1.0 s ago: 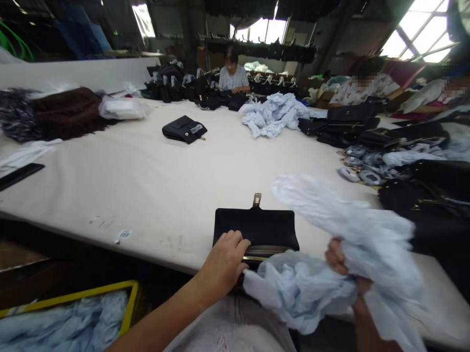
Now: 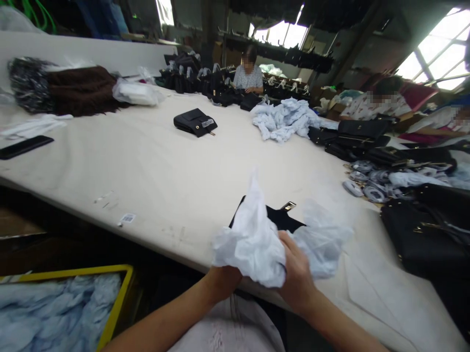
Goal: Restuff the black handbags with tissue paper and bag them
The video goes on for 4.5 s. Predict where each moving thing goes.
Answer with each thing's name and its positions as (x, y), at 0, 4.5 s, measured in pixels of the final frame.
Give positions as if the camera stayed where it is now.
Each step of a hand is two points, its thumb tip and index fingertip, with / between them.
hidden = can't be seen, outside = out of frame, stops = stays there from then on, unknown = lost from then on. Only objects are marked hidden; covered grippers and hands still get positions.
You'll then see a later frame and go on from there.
black handbag with gold clasp: (278, 221) (266, 244)

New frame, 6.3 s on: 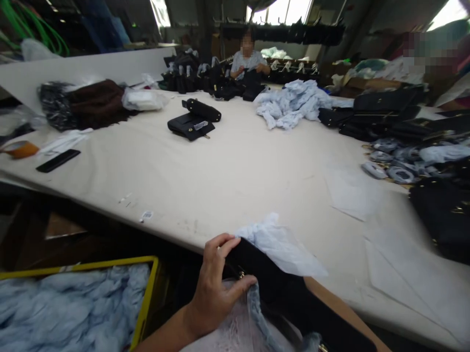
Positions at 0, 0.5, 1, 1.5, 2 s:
black handbag with gold clasp: (283, 293) (266, 302) (257, 293) (266, 294) (265, 284)
left hand: (248, 271)/(236, 240) (238, 275)/(236, 278) (242, 271)/(235, 273) (247, 273)/(240, 276) (231, 265)/(226, 258)

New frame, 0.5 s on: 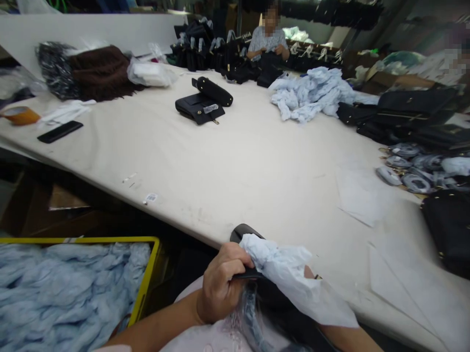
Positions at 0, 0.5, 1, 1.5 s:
black handbag with gold clasp: (279, 305) (272, 296) (274, 293) (274, 283)
left hand: (248, 271)/(248, 276) (254, 270)/(247, 271) (260, 272)/(253, 275) (242, 261)/(238, 254)

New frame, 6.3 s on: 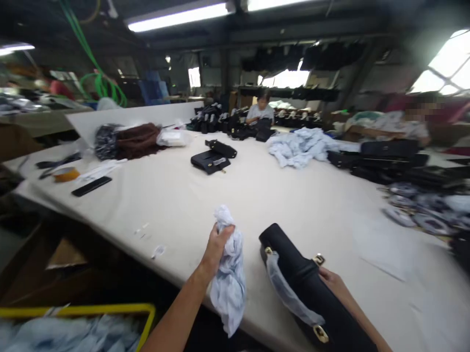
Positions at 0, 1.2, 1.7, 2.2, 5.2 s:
black handbag with gold clasp: (308, 288) (308, 305) (296, 316) (278, 303) hidden
crumpled pale blue tissue paper: (228, 272) (319, 238) (326, 256) hidden (291, 290)
left hand: (233, 226)/(229, 227) (318, 231)/(316, 230) (268, 244)/(272, 238) (255, 342)/(252, 321) unknown
right hand: (317, 263)/(312, 264) (370, 224)/(347, 219) (322, 240)/(322, 243) unknown

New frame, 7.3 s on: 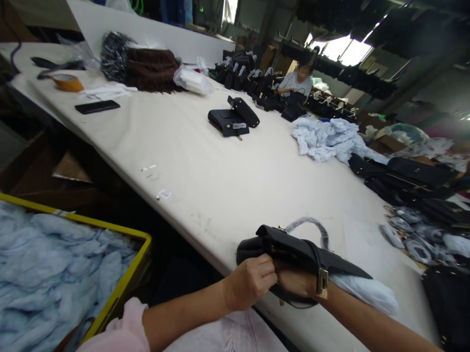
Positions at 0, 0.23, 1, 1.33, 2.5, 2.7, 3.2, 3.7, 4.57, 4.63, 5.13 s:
black handbag with gold clasp: (297, 266) (292, 259) (294, 249) (297, 292) outside outside outside outside (311, 348) (311, 351) (313, 339)
crumpled pale blue tissue paper: hidden hidden (343, 251) (291, 244) (350, 285) (329, 314) (324, 329) (314, 313) (303, 293) (307, 291) (311, 291)
left hand: (274, 280)/(271, 289) (270, 273)/(275, 279) unknown

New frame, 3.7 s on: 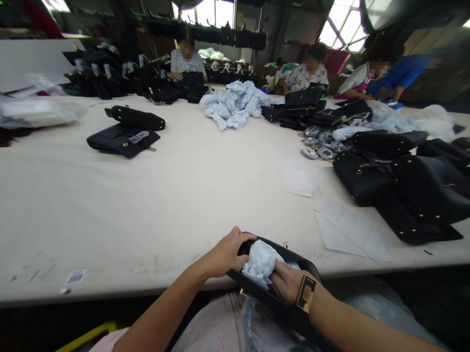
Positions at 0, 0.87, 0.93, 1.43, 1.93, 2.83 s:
black handbag with gold clasp: (278, 298) (279, 291) (280, 293) (277, 284) (283, 287) (287, 277)
crumpled pale blue tissue paper: (268, 265) (264, 251) (266, 246) (265, 247) (268, 241) hidden
left hand: (247, 260)/(258, 241) (253, 236)/(256, 244) (254, 236)/(255, 244) (253, 237)/(254, 236) (262, 235)/(262, 240) (261, 232)/(258, 240)

